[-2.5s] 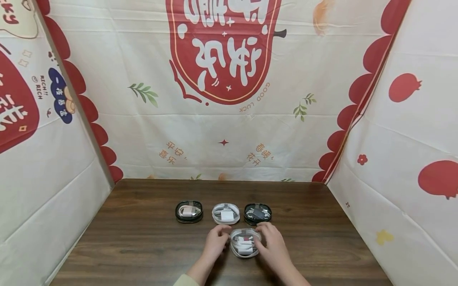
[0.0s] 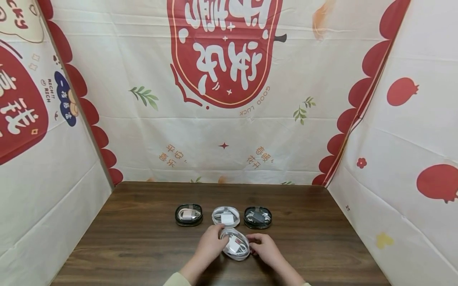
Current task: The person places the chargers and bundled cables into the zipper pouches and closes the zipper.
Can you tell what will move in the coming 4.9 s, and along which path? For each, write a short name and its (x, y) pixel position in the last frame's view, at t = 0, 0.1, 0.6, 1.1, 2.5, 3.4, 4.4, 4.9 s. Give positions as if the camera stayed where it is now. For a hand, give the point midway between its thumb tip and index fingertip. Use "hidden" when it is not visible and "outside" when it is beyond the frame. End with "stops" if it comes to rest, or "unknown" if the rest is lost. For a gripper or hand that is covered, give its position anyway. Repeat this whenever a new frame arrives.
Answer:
left hand: (234, 232) (238, 234) (250, 259) (249, 256) (249, 258) (250, 260) (255, 261) (255, 261)
right hand: (255, 242) (254, 242) (254, 244) (257, 245) (256, 260) (262, 249) stops

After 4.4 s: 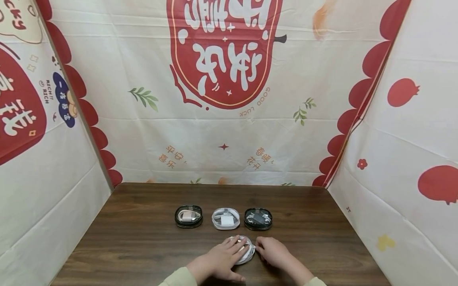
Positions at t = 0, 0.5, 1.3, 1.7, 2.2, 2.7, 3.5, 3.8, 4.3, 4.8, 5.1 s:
right hand: (263, 250) (265, 251) (263, 253) (263, 253) (262, 256) (261, 257) (259, 245) (259, 246) (262, 250) (262, 261) (261, 264)

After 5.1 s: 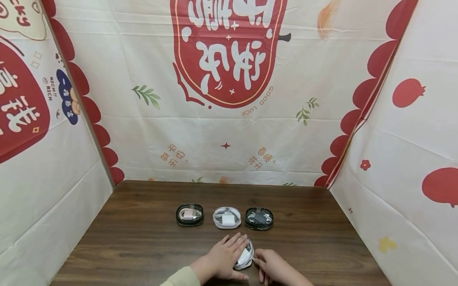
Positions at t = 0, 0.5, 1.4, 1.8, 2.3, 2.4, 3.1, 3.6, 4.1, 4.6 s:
right hand: (261, 264) (260, 267) (257, 249) (257, 250) (260, 253) (260, 254) (262, 267) (263, 257) (260, 248) (260, 249)

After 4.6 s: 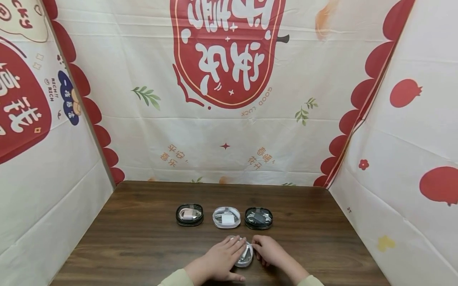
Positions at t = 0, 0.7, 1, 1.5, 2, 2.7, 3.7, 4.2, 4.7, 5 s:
right hand: (259, 248) (263, 252) (265, 257) (262, 267) (265, 258) (264, 245) (265, 247) (268, 252) (268, 258) (268, 260)

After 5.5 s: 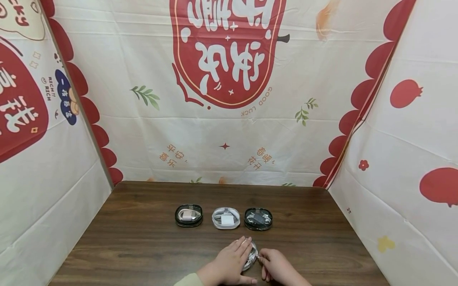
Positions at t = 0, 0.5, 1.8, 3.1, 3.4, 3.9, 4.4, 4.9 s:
white oval zipper pouch with clear lid, containing a charger and cable: (246, 255) (248, 255) (244, 257) (251, 255) (256, 255) (268, 253) (282, 245) (290, 234)
right hand: (266, 263) (266, 261) (262, 265) (261, 257) (265, 258) (278, 258) (292, 249) (300, 238)

